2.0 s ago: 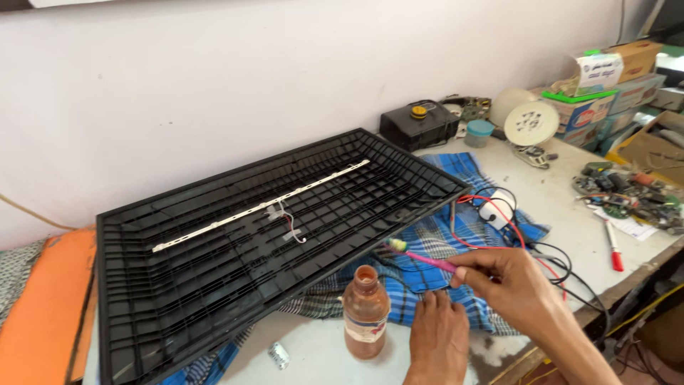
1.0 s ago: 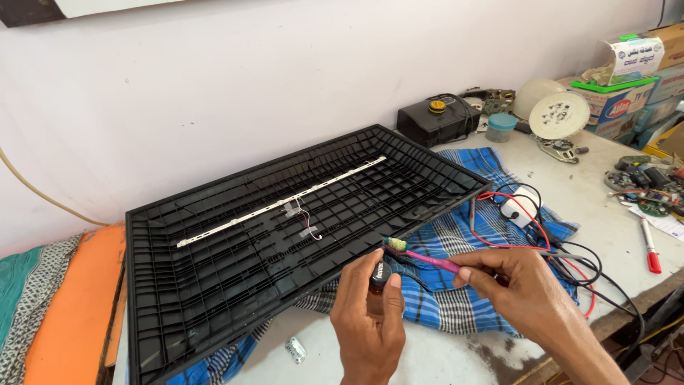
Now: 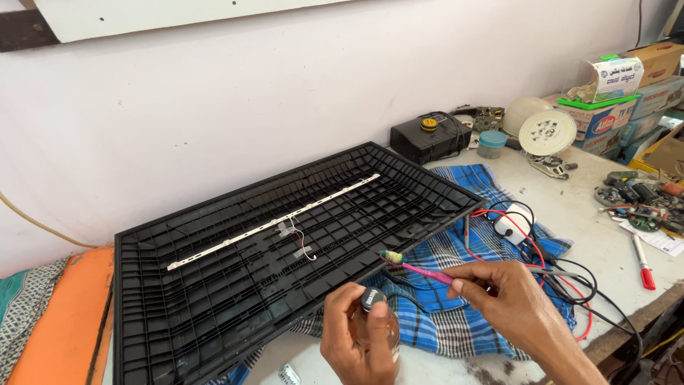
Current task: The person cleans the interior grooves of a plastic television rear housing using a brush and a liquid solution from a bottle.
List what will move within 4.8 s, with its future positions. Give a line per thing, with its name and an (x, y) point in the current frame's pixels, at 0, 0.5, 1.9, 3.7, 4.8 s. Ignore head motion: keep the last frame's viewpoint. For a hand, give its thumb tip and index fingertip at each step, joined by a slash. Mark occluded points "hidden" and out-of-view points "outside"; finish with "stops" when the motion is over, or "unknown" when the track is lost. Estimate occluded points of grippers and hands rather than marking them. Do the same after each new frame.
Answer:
pink toothbrush: (438, 276) (436, 278) (406, 284) (384, 279) (356, 284)
plastic bottle of orange solution: (376, 329) (376, 329) (389, 335) hidden hidden
right hand: (451, 284)/(447, 281) (449, 285)/(445, 277) (422, 290)/(414, 283) (386, 282)/(384, 272) (360, 290)/(356, 278)

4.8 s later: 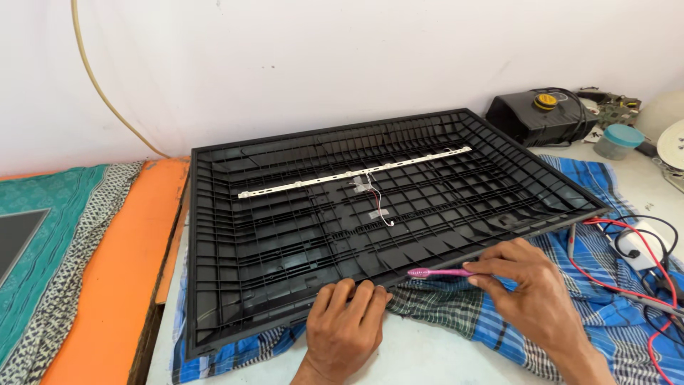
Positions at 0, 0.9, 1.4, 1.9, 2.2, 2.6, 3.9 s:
pink toothbrush: (462, 273) (488, 256) (504, 249) (525, 248) (529, 249) (546, 248) (597, 250)
left hand: (387, 296)/(377, 288) (387, 296)/(378, 291) (387, 296)/(379, 291) (385, 295)/(377, 294) (384, 295)/(376, 297) (386, 295)/(378, 300) (391, 277)/(383, 265)
right hand: (466, 280)/(462, 266) (494, 264)/(488, 250) (510, 259)/(502, 244) (534, 258)/(528, 245) (532, 258)/(527, 247) (552, 258)/(548, 246) (610, 260)/(607, 249)

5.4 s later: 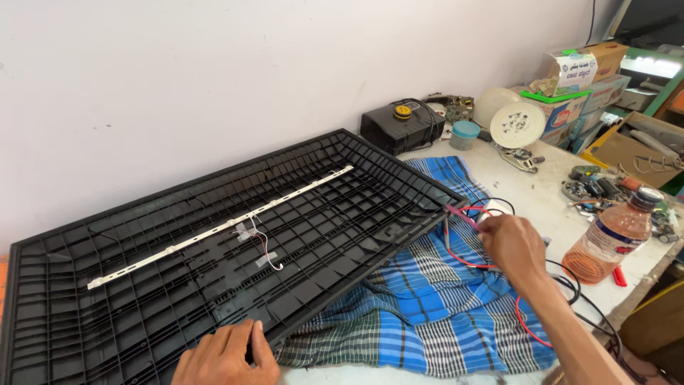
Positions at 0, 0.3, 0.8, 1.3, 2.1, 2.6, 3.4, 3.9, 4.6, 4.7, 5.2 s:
pink toothbrush: (478, 225) (473, 228) (411, 258) (315, 329) (320, 342) (343, 327) (335, 337) (326, 330) (324, 315) (336, 303) (340, 291)
left hand: (253, 330)/(245, 323) (253, 327)/(247, 323) (255, 361)/(238, 323) outside/(226, 352) (228, 381)/(227, 356) (234, 382)/(230, 357) (264, 364)/(243, 349) stops
right hand: (483, 230)/(482, 224) (479, 237)/(477, 231) (422, 268)/(417, 256) (311, 335)/(314, 319) (319, 339)/(325, 328) (329, 336)/(334, 328) (322, 341)/(330, 333) (332, 329)/(335, 319) (330, 317)/(331, 308) (335, 306)/(333, 297) (340, 295)/(336, 289)

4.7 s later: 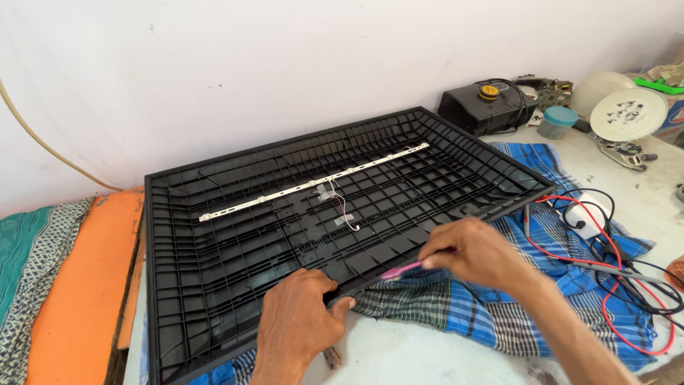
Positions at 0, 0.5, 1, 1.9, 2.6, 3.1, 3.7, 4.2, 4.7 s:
pink toothbrush: (420, 263) (423, 254) (419, 255) (436, 243) (437, 249) (470, 238) (470, 238) (478, 236) (509, 228)
right hand: (420, 266)/(417, 258) (423, 258)/(419, 252) (422, 256)/(419, 248) (435, 249)/(432, 243) (435, 255)/(433, 248) (466, 243)/(465, 236) (477, 240)/(476, 234) (491, 236)/(491, 228) (516, 230)/(516, 223)

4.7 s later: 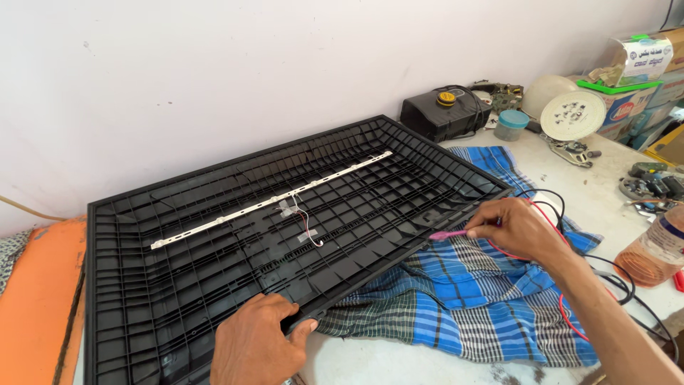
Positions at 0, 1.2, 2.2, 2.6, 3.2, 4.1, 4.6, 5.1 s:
pink toothbrush: (466, 232) (547, 204) (542, 202) (480, 226) (402, 268) (373, 295) (338, 319) (361, 315)
left hand: (310, 328)/(291, 310) (310, 331)/(290, 316) (307, 331)/(288, 317) (307, 329)/(289, 311) (308, 325)/(289, 308) (259, 317)/(281, 294) (217, 340)/(237, 294) (194, 349)/(222, 299)
right hand: (472, 234)/(472, 227) (531, 202)/(534, 199) (536, 197)/(537, 194) (480, 227)/(486, 224) (368, 273)/(385, 266) (348, 295)/(357, 292) (309, 313)/(334, 309) (319, 311)/(347, 314)

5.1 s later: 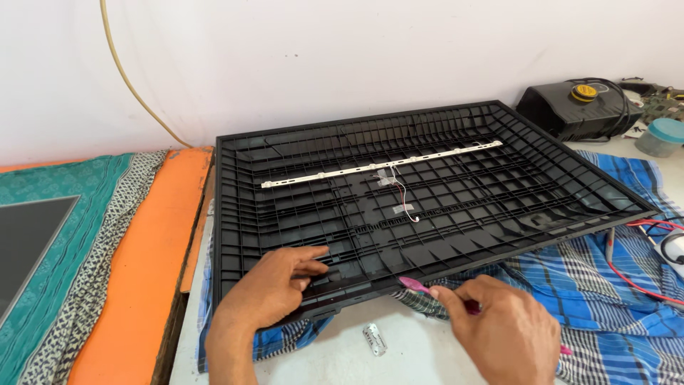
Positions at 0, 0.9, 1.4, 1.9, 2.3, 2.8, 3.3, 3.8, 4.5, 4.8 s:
pink toothbrush: (468, 306) (410, 318) (369, 311) (364, 307) (453, 293) (449, 309) (405, 318) (420, 313) (448, 307) (451, 306)
left hand: (300, 288)/(327, 251) (224, 239)/(224, 202) (213, 250)/(207, 232) (212, 257)/(202, 227) (212, 258)/(204, 226) (209, 261)/(202, 228) (210, 262)/(204, 229) (212, 263)/(205, 231) (217, 268)/(206, 234) (218, 270)/(205, 234)
right hand: (423, 289)/(451, 301) (379, 299)/(405, 311) (332, 300)/(357, 303) (324, 299)/(351, 297) (414, 283)/(440, 289) (409, 292)/(436, 302) (371, 299)/(398, 304) (386, 299)/(414, 304) (407, 295)/(433, 306) (408, 297)/(435, 307)

